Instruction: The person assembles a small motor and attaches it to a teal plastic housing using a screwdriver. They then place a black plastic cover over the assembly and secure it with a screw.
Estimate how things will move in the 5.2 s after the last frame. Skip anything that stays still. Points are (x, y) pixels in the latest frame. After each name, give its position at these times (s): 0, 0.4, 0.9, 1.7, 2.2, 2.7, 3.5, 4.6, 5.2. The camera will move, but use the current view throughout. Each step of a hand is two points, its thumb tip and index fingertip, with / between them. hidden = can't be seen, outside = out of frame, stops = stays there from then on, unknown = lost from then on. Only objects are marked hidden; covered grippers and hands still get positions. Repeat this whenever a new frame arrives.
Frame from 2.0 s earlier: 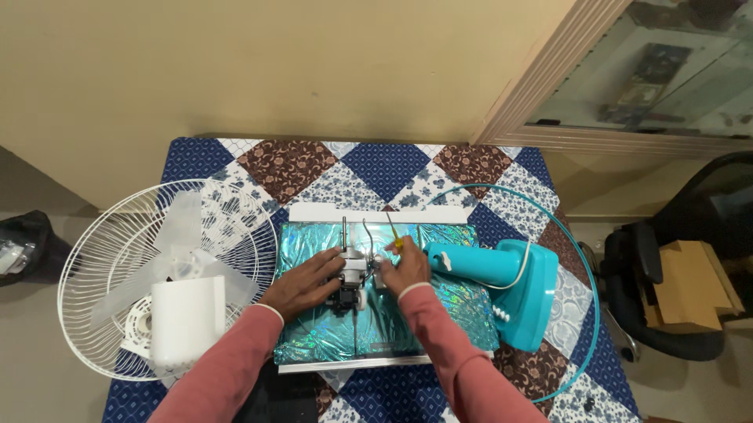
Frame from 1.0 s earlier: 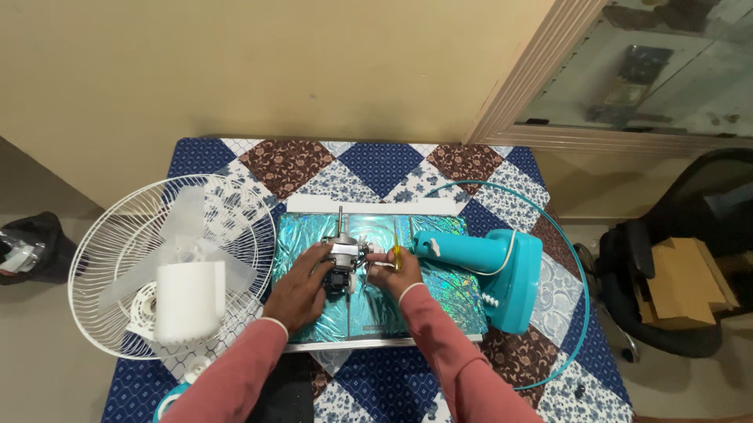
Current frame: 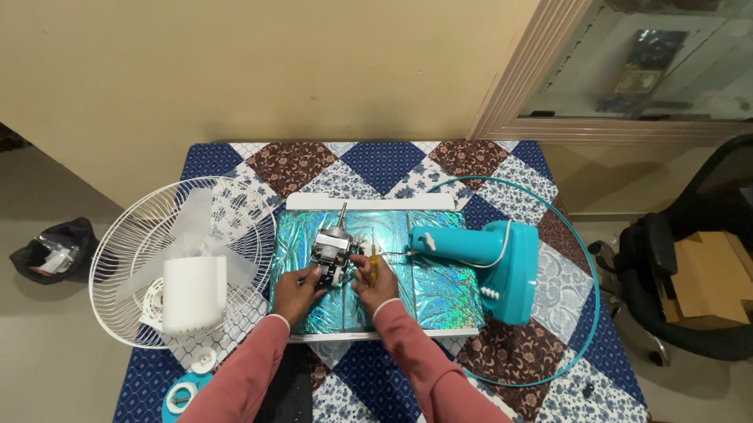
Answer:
small metal fan motor with white plastic bracket: (333, 250) (330, 252) (328, 244) (323, 243) (320, 245) stops
yellow-handled screwdriver: (373, 264) (373, 261) (365, 257) (352, 257) (341, 246) (336, 275) (364, 235) (371, 244) (381, 230)
left hand: (320, 270)/(321, 268) (334, 267)/(316, 269) (324, 255)/(316, 265) (313, 246)/(314, 268) (308, 246)/(307, 270) (307, 241)/(299, 267) (302, 250)/(296, 276) stops
right hand: (354, 282)/(365, 272) (353, 278)/(366, 269) (348, 269)/(360, 265) (344, 256)/(347, 254) (336, 255)/(345, 248) (346, 269)/(342, 263) (344, 252)/(363, 245) (349, 263)/(370, 247) (356, 246)/(381, 243)

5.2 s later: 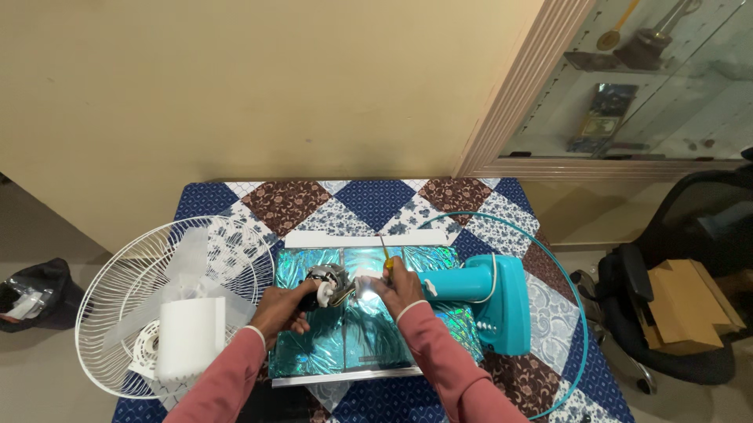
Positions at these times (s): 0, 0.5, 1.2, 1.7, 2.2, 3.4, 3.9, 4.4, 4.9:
small metal fan motor with white plastic bracket: (328, 284) (329, 285) (338, 283) (346, 282) (343, 283) (327, 277) stops
yellow-handled screwdriver: (388, 263) (371, 273) (409, 288) (399, 308) (394, 279) (354, 274) (351, 279) (387, 261) (395, 251)
left hand: (316, 283)/(309, 310) (316, 283)/(309, 311) (337, 277)/(326, 301) (353, 280)/(336, 304) (347, 283)/(332, 307) (319, 272)/(316, 298) stops
right hand: (364, 280)/(388, 276) (350, 290)/(355, 272) (380, 303)/(402, 291) (362, 308)/(386, 308) (363, 288)/(385, 287) (338, 284)/(346, 276) (349, 281)/(343, 268) (373, 270)/(385, 266) (374, 264)/(393, 259)

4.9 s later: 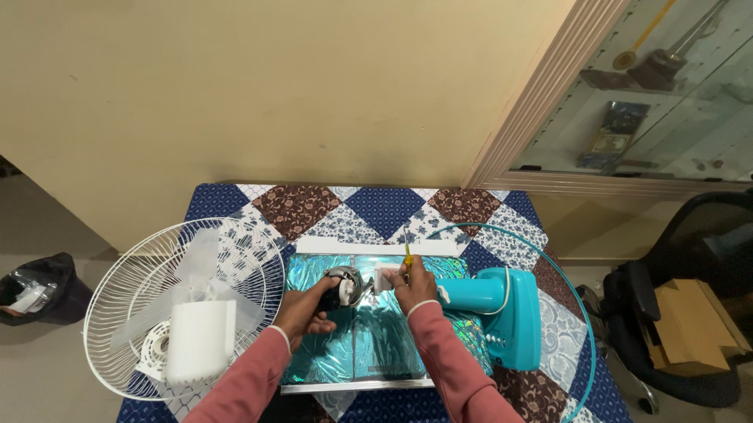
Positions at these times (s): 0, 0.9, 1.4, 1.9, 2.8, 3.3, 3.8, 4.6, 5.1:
small metal fan motor with white plastic bracket: (344, 287) (345, 286) (344, 289) (343, 289) (339, 291) (338, 291) (337, 291) (337, 299) (334, 298)
yellow-handled screwdriver: (407, 261) (373, 279) (374, 276) (372, 283) (358, 286) (363, 293) (357, 292) (350, 277) (351, 295)
left hand: (332, 281)/(327, 308) (335, 281)/(329, 309) (336, 283)/(332, 310) (333, 285)/(331, 310) (330, 282)/(325, 317) (332, 285)/(329, 319) (330, 285)/(323, 319) (328, 299)/(327, 328) (329, 305)/(327, 322)
right hand: (386, 273)/(405, 268) (372, 302)/(375, 285) (367, 295)/(378, 283) (365, 289)/(374, 287) (356, 290)/(363, 289) (351, 300)/(357, 293) (358, 296)/(362, 293) (351, 300)/(359, 284) (348, 310)/(361, 302)

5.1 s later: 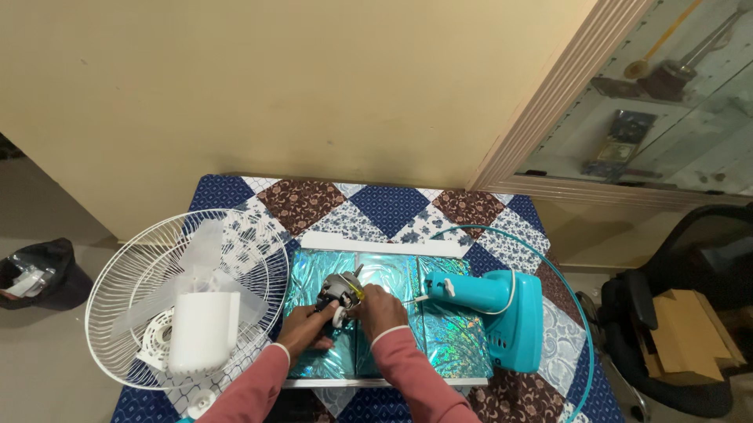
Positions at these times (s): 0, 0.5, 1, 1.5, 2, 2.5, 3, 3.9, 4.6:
yellow-handled screwdriver: (358, 293) (365, 300) (363, 304) (372, 313) (386, 330) (406, 354) (409, 373) (432, 356) (431, 381)
left hand: (335, 302)/(332, 319) (348, 311)/(329, 313) (343, 323)/(323, 316) (342, 345)/(325, 319) (327, 352)/(315, 327) (343, 354)/(323, 338) (503, 398)/(511, 362) (366, 352)/(367, 323) (337, 351)/(340, 333)
right hand: (354, 307)/(367, 300) (359, 315)/(369, 302) (358, 318)/(366, 298) (373, 323)/(370, 301) (379, 336)/(382, 314) (392, 361)/(408, 358) (403, 383)/(412, 375) (422, 361)/(423, 357) (424, 388)/(423, 381)

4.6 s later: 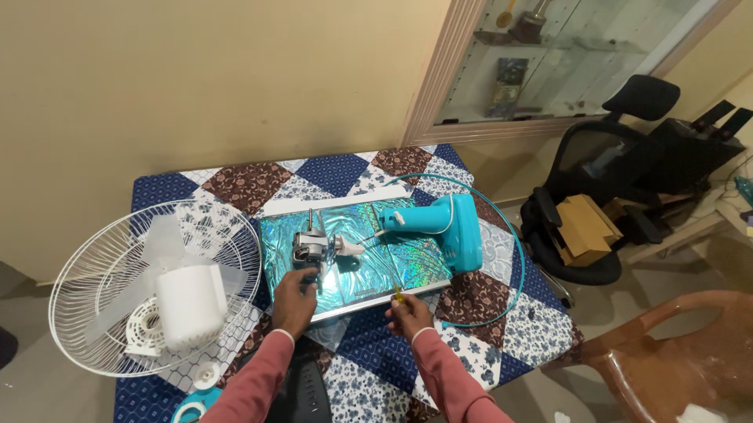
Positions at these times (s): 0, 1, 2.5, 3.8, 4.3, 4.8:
yellow-handled screwdriver: (399, 296) (422, 285) (474, 249) (351, 250) (350, 249) (351, 234)
left hand: (316, 285)/(314, 271) (330, 279)/(299, 265) (325, 267)/(321, 255) (326, 272)/(282, 237) (331, 269)/(282, 238) (326, 249)/(310, 270)
right hand: (394, 302)/(392, 299) (414, 286)/(419, 286) (459, 261)/(475, 248) (324, 255)/(342, 258) (328, 255)/(344, 255) (338, 249)/(350, 234)

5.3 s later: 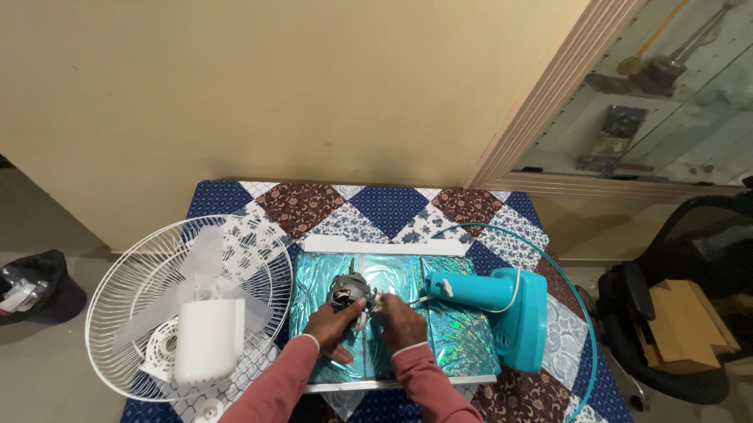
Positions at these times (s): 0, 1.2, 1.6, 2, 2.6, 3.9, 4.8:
yellow-handled screwdriver: hidden (364, 322) (376, 315) (388, 307) (381, 320) hidden (405, 328)
left hand: (362, 300)/(337, 318) (355, 306)/(337, 326) (356, 307)/(333, 332) (357, 312)/(340, 333) (357, 316)/(340, 337) (348, 304)/(330, 324) (343, 304)/(334, 335)
right hand: (382, 309)/(383, 303) (375, 325)/(365, 320) (363, 330)/(373, 324) (395, 321)/(390, 305) (380, 326)/(377, 317) (385, 339)/(402, 294) (399, 324)/(390, 315)

